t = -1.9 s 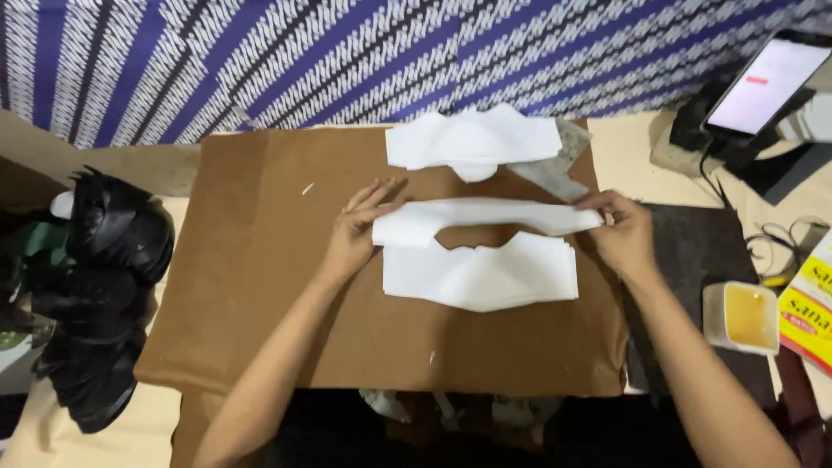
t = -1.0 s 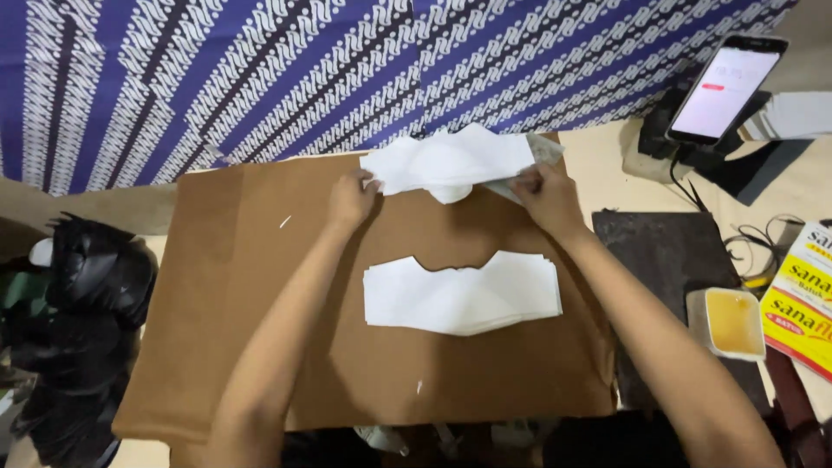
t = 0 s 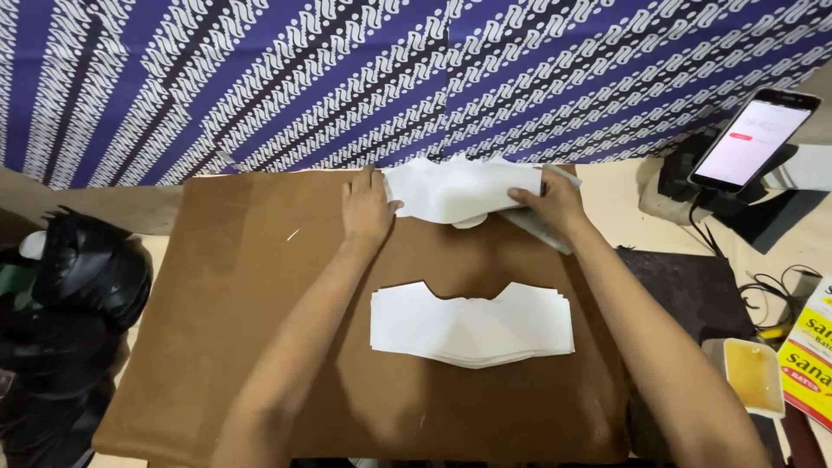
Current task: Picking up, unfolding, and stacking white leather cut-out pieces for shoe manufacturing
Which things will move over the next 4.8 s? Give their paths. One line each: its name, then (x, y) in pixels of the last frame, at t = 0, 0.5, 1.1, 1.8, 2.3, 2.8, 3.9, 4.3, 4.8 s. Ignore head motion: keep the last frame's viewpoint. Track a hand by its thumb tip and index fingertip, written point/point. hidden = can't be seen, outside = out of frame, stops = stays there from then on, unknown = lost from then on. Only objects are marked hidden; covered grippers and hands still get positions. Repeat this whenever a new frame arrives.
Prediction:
white leather cut-out: (463, 190) (479, 239) (485, 244) (479, 316) (476, 325) (476, 325) (476, 325) (476, 325) hidden
white leather cut-out: hidden (471, 183) (471, 183) (471, 183) (471, 183) (465, 189) (471, 243) (474, 259) (476, 313)
left hand: (401, 205)/(380, 179) (396, 268)/(409, 251) (406, 259)/(413, 244) (400, 308)/(383, 310) (394, 216)/(391, 210) (413, 201)/(396, 178) (383, 255)/(407, 256) (373, 259)/(409, 266) (394, 312)/(385, 312)
right hand: (507, 196)/(517, 185) (552, 230)/(551, 234) (558, 239)/(556, 237) (551, 312)/(573, 291) (534, 239)/(548, 221) (506, 189)/(533, 176) (555, 242)/(552, 239) (560, 252)/(555, 254) (561, 307)/(573, 298)

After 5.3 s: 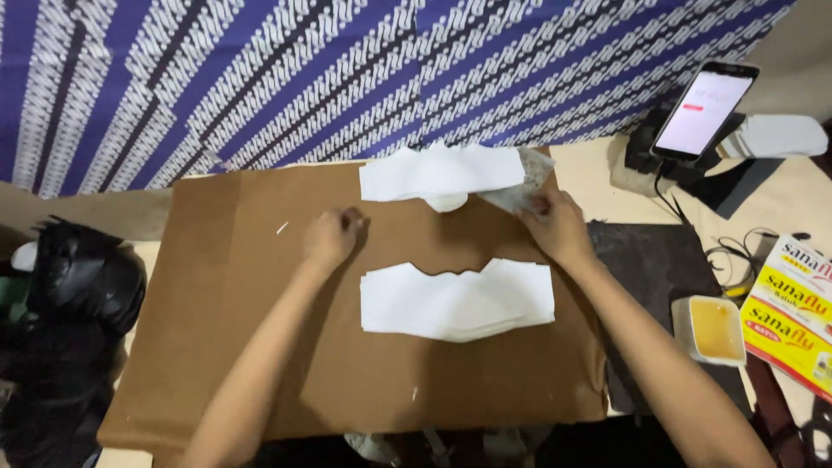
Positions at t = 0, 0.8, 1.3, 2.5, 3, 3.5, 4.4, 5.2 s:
white leather cut-out: (442, 173) (441, 176) (448, 179) (464, 271) (465, 306) (455, 297) stops
white leather cut-out: hidden hidden hidden (451, 172) (451, 172) (451, 180) (442, 186) (455, 218)
left hand: (361, 222)/(359, 222) (393, 193)/(378, 179) (391, 194)/(385, 187) (373, 267)/(364, 266) (382, 301)/(375, 283) (389, 192)/(383, 185) (382, 199)/(376, 191) (384, 227)/(389, 215)
right hand: (520, 213)/(534, 200) (493, 181)/(516, 167) (502, 185)/(513, 168) (552, 268)/(559, 260) (541, 295)/(547, 275) (508, 182)/(521, 173) (499, 190)/(509, 173) (532, 218)/(522, 203)

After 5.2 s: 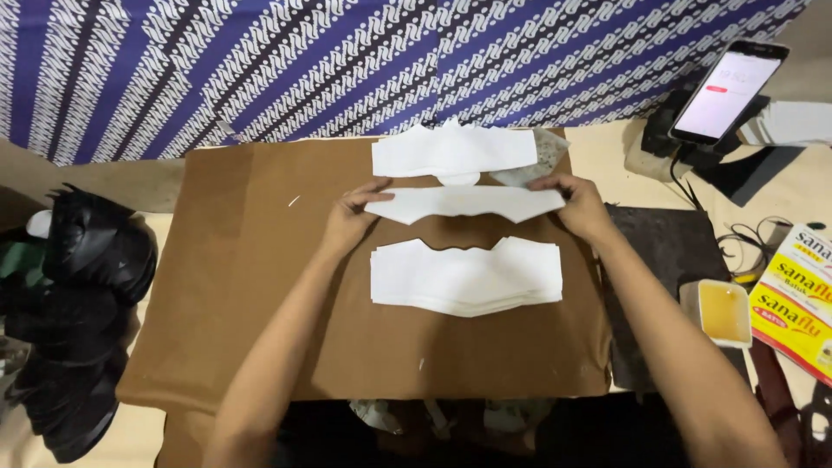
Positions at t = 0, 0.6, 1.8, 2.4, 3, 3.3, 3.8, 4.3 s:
white leather cut-out: (464, 203) (464, 287) (456, 290) (456, 290) (456, 290) (456, 290) (456, 290) hidden
white leather cut-out: (454, 151) (454, 151) (453, 170) (447, 163) (447, 158) (448, 193) (461, 243) (454, 296)
left hand: (389, 212)/(395, 199) (393, 288)/(369, 258) (407, 181)/(378, 164) (395, 173)/(379, 165) (384, 181)/(376, 170) (374, 198)/(376, 201) (375, 256)/(367, 243) (389, 302)/(365, 261)
right hand: (543, 203)/(532, 187) (537, 287)/(557, 263) (497, 181)/(522, 167) (508, 166)/(530, 144) (528, 161)/(531, 152) (539, 187)/(535, 185) (563, 248)/(568, 230) (535, 299)/(550, 274)

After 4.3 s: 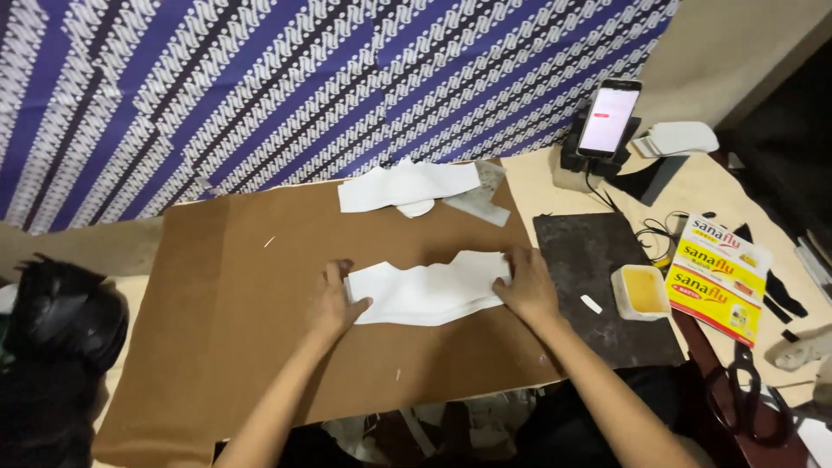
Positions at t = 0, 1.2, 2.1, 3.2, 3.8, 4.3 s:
white leather cut-out: (429, 287) (430, 260) (430, 260) hidden hidden hidden
white leather cut-out: (410, 185) (412, 168) (423, 210) (437, 269) (431, 259) (431, 259)
left hand: (372, 301)/(348, 266) (362, 182)/(350, 179) (358, 211)/(360, 204) (430, 318)/(421, 248) (412, 279)/(439, 240) (368, 199)/(354, 178)
right hand: (497, 283)/(507, 261) (452, 168)/(476, 152) (498, 208)/(498, 194) (463, 316)/(448, 245) (465, 309)/(451, 244) (443, 178)/(464, 167)

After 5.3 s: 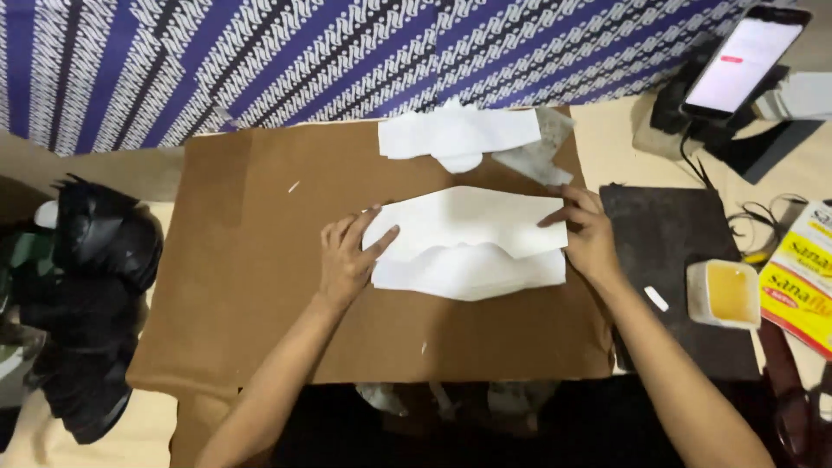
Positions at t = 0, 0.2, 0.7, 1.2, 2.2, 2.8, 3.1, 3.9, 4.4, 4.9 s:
white leather cut-out: (465, 218) (470, 232) (478, 264) (481, 296) (460, 284) (460, 284) (460, 284) (460, 284) hidden hidden
white leather cut-out: (459, 133) (459, 133) (459, 133) (459, 133) (450, 154) (450, 163) (458, 203) (467, 253) (460, 296) (462, 288)
left hand: (387, 243)/(402, 229) (385, 250)/(405, 239) (387, 259)/(380, 256) (410, 288)/(392, 253) (398, 173)/(379, 160) (373, 162)/(370, 161) (384, 185)/(360, 168) (363, 256)/(363, 247) (384, 295)/(366, 268) (380, 198)/(373, 198)
right hand: (542, 225)/(538, 222) (545, 236)/(542, 233) (568, 261)/(571, 254) (548, 289)/(572, 258) (507, 147)/(521, 142) (515, 168)/(529, 151) (536, 208)/(529, 192) (573, 252)/(574, 243) (539, 295)/(564, 280) (517, 187)/(537, 188)

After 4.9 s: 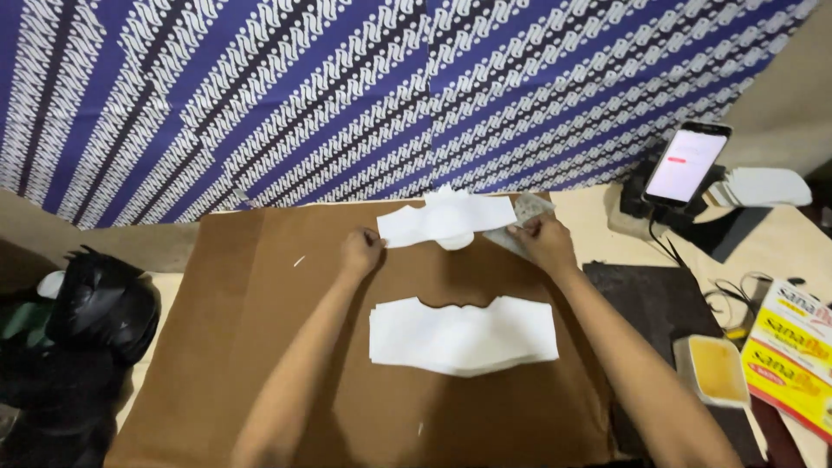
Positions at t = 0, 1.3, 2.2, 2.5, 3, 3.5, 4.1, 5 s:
stack of white leather cut-outs: (463, 337) (463, 337) (463, 337) (465, 326) (469, 328) (476, 317) (477, 335) (478, 343)
white leather cut-out: (447, 218) (464, 252) (464, 308) hidden hidden hidden hidden hidden
left hand: (384, 243)/(377, 242) (374, 261)/(391, 274) (389, 311)/(366, 279) (422, 317)/(423, 285) (419, 326)/(412, 297) (422, 332)/(421, 300) (414, 346)/(403, 318) (414, 331)/(384, 330)
right hand: (511, 231)/(528, 232) (543, 254)/(535, 251) (539, 301)/(561, 276) (509, 321)/(514, 282) (521, 337)/(506, 283) (545, 331)/(528, 300) (540, 341)/(544, 315) (530, 335)/(551, 331)

